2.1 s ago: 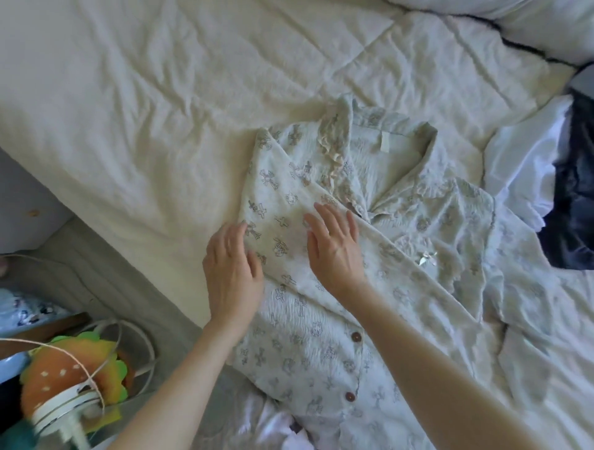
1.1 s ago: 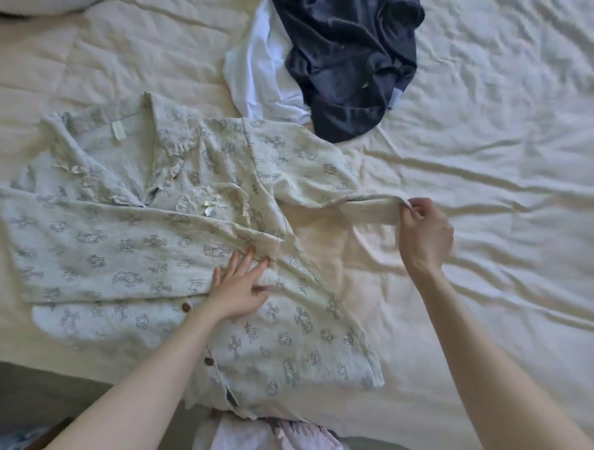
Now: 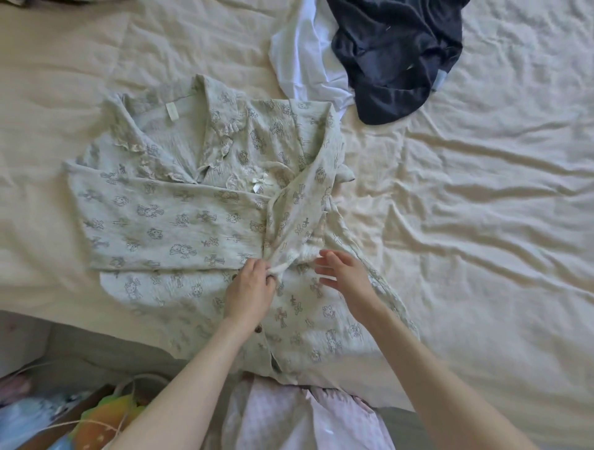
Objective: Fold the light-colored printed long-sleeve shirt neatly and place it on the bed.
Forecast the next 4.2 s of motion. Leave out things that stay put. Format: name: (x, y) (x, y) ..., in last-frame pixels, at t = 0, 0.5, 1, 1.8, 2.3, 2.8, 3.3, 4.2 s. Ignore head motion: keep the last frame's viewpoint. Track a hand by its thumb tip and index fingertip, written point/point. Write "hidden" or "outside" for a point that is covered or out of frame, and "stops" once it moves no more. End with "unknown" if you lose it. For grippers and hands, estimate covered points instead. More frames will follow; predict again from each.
light-colored printed long-sleeve shirt: (237, 232) (218, 235) (218, 235) (231, 228) (237, 216) (232, 218) (225, 225) (204, 235)
left hand: (271, 270)/(269, 266) (145, 270)/(155, 264) (153, 280)/(149, 266) (278, 133)/(272, 119) (266, 106)/(262, 103) (278, 107)/(273, 101) (182, 242)/(180, 228) (129, 273)/(129, 276)
right hand: (328, 253)/(317, 253) (307, 226)/(299, 231) (307, 208)/(312, 207) (314, 180)/(305, 184) (323, 166)/(305, 173) (325, 164)/(321, 170) (283, 240)/(278, 244) (171, 307)/(172, 305)

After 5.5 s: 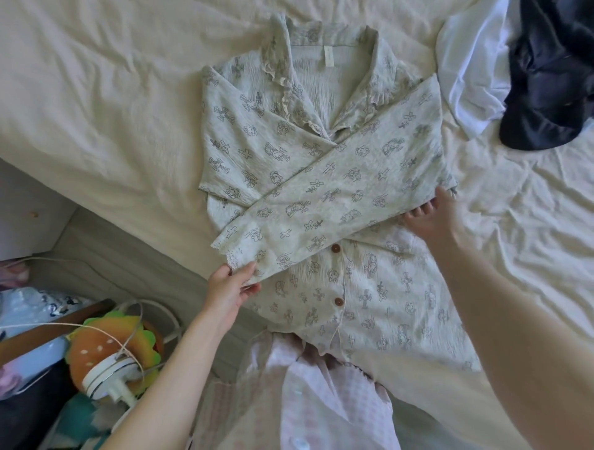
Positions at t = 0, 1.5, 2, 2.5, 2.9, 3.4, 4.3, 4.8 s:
light-colored printed long-sleeve shirt: (332, 195) (345, 250) (385, 343) (427, 374) (392, 266) (345, 159) (339, 161) (338, 158)
left hand: (255, 265)/(248, 268) (253, 397)/(255, 390) outside outside (171, 272)/(163, 265) (186, 58)/(183, 56) (291, 145)/(281, 114) (266, 259)/(246, 236)
right hand: (431, 184)/(420, 183) (468, 361)/(471, 361) (533, 436)/(532, 438) outside outside (496, 60)/(492, 53) (420, 165)/(420, 144) (427, 238)/(428, 214)

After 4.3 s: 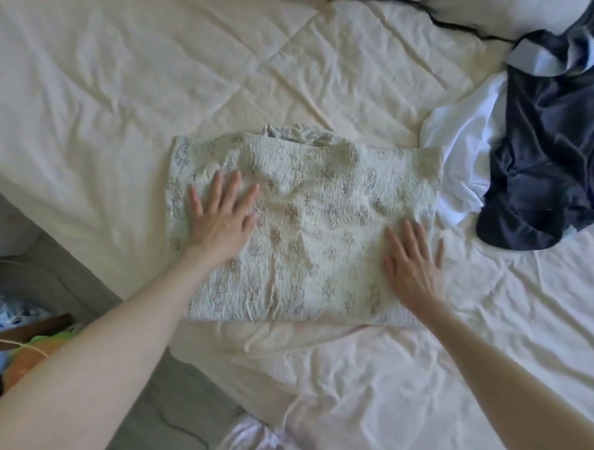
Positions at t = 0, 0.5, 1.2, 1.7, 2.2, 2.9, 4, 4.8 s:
light-colored printed long-sleeve shirt: (304, 232) (303, 230) (306, 237) (342, 253) (377, 249) (388, 249) (381, 359) (391, 347)
left hand: (255, 211)/(250, 178) (206, 327)/(191, 297) (179, 309)/(177, 314) (251, 278)/(243, 276) (379, 323)/(392, 291) (320, 321)/(363, 296) (316, 440)/(355, 416) (339, 317)/(330, 302)
right hand: (388, 250)/(392, 226) (386, 328)/(392, 301) (292, 318)/(296, 281) (333, 311)/(323, 294) (444, 302)/(424, 306) (438, 324)/(440, 322) (439, 445)/outside (451, 336)/(450, 336)

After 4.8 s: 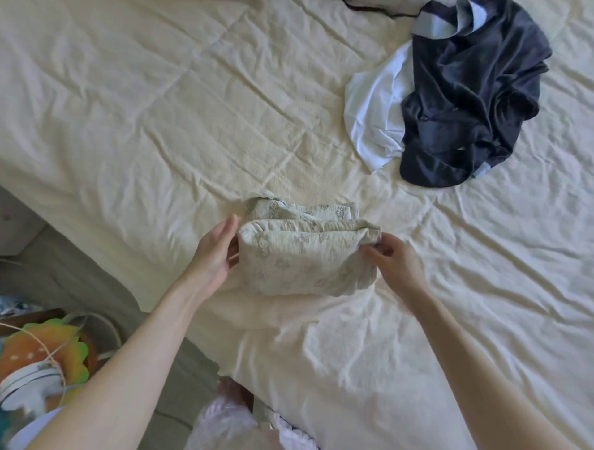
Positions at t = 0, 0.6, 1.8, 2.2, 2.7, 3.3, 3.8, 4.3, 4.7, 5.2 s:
light-colored printed long-sleeve shirt: (306, 252) (302, 242) (321, 317) outside outside outside outside outside outside outside
left hand: (244, 212)/(254, 220) (260, 222)/(246, 219) (232, 322)/(243, 293) outside/(319, 424) outside outside outside outside outside outside
right hand: (362, 245)/(364, 247) (345, 213)/(351, 210) (415, 313)/(403, 309) outside outside outside outside outside outside outside

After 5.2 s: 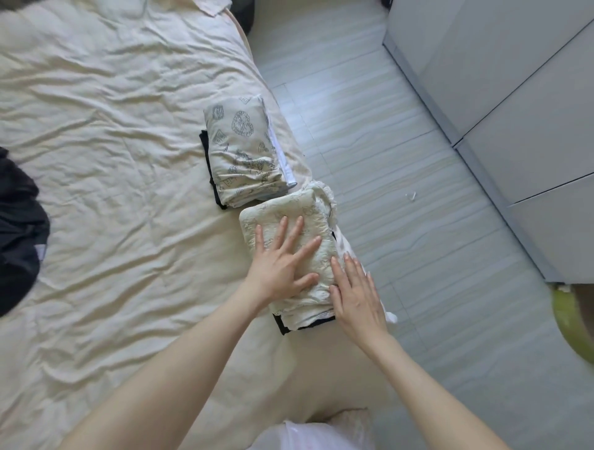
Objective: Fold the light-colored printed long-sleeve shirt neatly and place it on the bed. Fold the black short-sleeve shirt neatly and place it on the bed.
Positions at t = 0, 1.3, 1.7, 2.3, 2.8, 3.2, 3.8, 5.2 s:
light-colored printed long-sleeve shirt: (295, 255) (233, 268) stops
black short-sleeve shirt: (20, 232) (20, 232) (20, 232) outside outside outside outside outside
left hand: (319, 271)/(320, 231) outside (36, 405)/(2, 379) (42, 398)/(8, 372) outside outside unknown
right hand: (333, 283)/(335, 252) (34, 399)/(28, 363) (29, 330)/(13, 308) (4, 329)/(13, 323) (4, 433)/outside outside outside unknown

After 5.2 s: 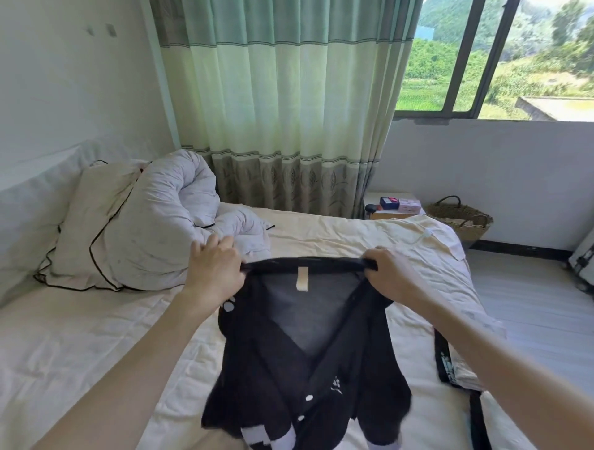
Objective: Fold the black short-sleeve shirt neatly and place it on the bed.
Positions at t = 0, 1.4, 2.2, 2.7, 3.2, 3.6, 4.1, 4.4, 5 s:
black short-sleeve shirt: (306, 357) (288, 350) (298, 347) (266, 346) (262, 348) (259, 371) outside outside outside
left hand: (246, 259)/(241, 256) (234, 266)/(234, 273) (229, 254)/(234, 245) (209, 234)/(214, 230) (207, 233)/(210, 224) (202, 265)/(206, 261) (189, 353)/(192, 347) outside outside
right hand: (368, 267)/(359, 264) (347, 265)/(349, 267) (355, 232)/(341, 225) (346, 251)/(332, 243) (331, 237)/(334, 239) (325, 273)/(323, 268) (340, 343)/(335, 336) outside outside

